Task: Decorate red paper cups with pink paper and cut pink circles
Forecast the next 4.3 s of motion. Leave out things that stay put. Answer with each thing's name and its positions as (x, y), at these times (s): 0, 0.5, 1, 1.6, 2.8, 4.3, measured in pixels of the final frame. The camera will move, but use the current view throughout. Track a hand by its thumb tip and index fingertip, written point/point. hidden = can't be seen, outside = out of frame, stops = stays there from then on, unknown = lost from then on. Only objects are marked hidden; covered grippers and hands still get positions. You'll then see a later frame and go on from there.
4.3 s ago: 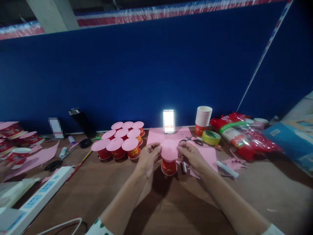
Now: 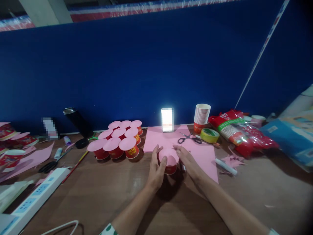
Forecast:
right hand: (176, 150)/(173, 145) (173, 155)/(172, 147) stops

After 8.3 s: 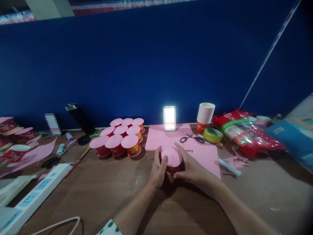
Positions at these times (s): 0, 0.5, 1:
left hand: (164, 155)/(161, 146) (170, 158)/(161, 146) (175, 162)/(168, 150)
right hand: (176, 176)/(176, 143) (176, 166)/(179, 140) (179, 163)/(180, 140)

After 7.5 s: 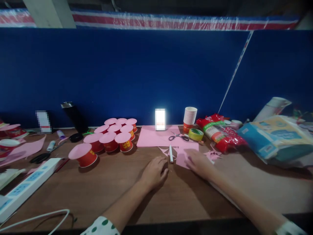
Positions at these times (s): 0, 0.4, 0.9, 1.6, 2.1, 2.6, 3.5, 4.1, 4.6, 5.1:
folded pink paper strip: (186, 153) (188, 152) (152, 175) (148, 171) stops
white pen: (171, 154) (171, 154) (171, 154) (170, 149) (154, 156) (155, 159) (155, 154) (157, 155) (159, 160) (159, 160)
white and blue glue stick: (207, 159) (207, 159) (207, 159) (207, 159) (207, 159) (207, 159) (206, 158) (212, 144) (193, 146) (165, 162)
thin pink paper scraps: (166, 152) (166, 152) (166, 152) (166, 152) (166, 152) (175, 150) (190, 153) stops
left hand: (167, 170)/(169, 164) (164, 165)/(167, 162) (144, 153)/(143, 147) (152, 176)/(157, 168) (155, 168)/(161, 162) (153, 167)/(158, 162) (156, 166)/(159, 158) (158, 167)/(161, 161) (162, 172)/(163, 165) (160, 170)/(160, 159)
right hand: (188, 158)/(185, 149) (188, 159)/(186, 160) (163, 193)/(161, 186) (174, 155)/(173, 152) (157, 166)/(158, 162) (165, 161)/(162, 152) (209, 160)/(205, 157) (212, 144)/(214, 145) (190, 148)/(192, 150) (162, 165)/(162, 166)

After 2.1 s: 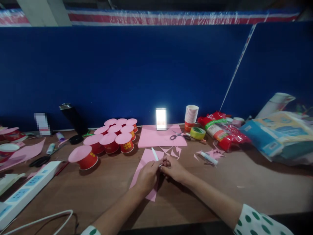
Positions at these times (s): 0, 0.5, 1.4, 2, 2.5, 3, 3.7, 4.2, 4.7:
white pen: (156, 157) (157, 159) (156, 155) (159, 156) (161, 161) stops
white and blue glue stick: (209, 158) (209, 158) (209, 157) (215, 142) (195, 146) (168, 162) (167, 165) (166, 166) (164, 167)
thin pink paper scraps: (172, 152) (177, 150) (193, 153) stops
left hand: (157, 169)/(163, 162) (155, 168)/(160, 163) (159, 167)/(161, 159) (160, 168)/(163, 161) (164, 173)/(165, 165) (162, 171)/(162, 160) (156, 163)/(157, 156) (157, 164)/(158, 159) (158, 166)/(159, 162)
right hand: (159, 167)/(161, 163) (167, 162)/(164, 152) (212, 159)/(208, 156) (214, 143)/(217, 144) (193, 147)/(195, 149) (165, 166)/(164, 167) (165, 168)/(163, 164) (165, 169)/(162, 165) (164, 169)/(161, 165)

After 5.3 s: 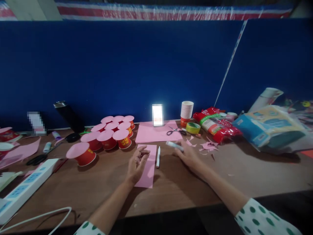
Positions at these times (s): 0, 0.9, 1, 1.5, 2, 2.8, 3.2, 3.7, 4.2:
white and blue glue stick: (174, 146) (209, 139) stops
thin pink paper scraps: (191, 142) (191, 140) (186, 146) (205, 146) (190, 146) (199, 142) (199, 142) (199, 142) (200, 159)
pile of pink paper scraps: (209, 146) (209, 146) (209, 146) (209, 146) (209, 146) (209, 146) (209, 146) (209, 146) (215, 172)
left hand: (147, 154)/(147, 147) (149, 155)/(150, 151) (149, 155)/(150, 151) (149, 156)/(151, 152) (150, 157)/(153, 154) (153, 159)/(157, 158) stops
right hand: (177, 148)/(176, 146) (181, 148)/(178, 145) (184, 148)/(182, 146) (176, 141)/(176, 139) (192, 150)/(193, 153) (169, 146)/(165, 144) (178, 136)/(177, 135) (177, 140)/(176, 136) (197, 147)/(196, 143)

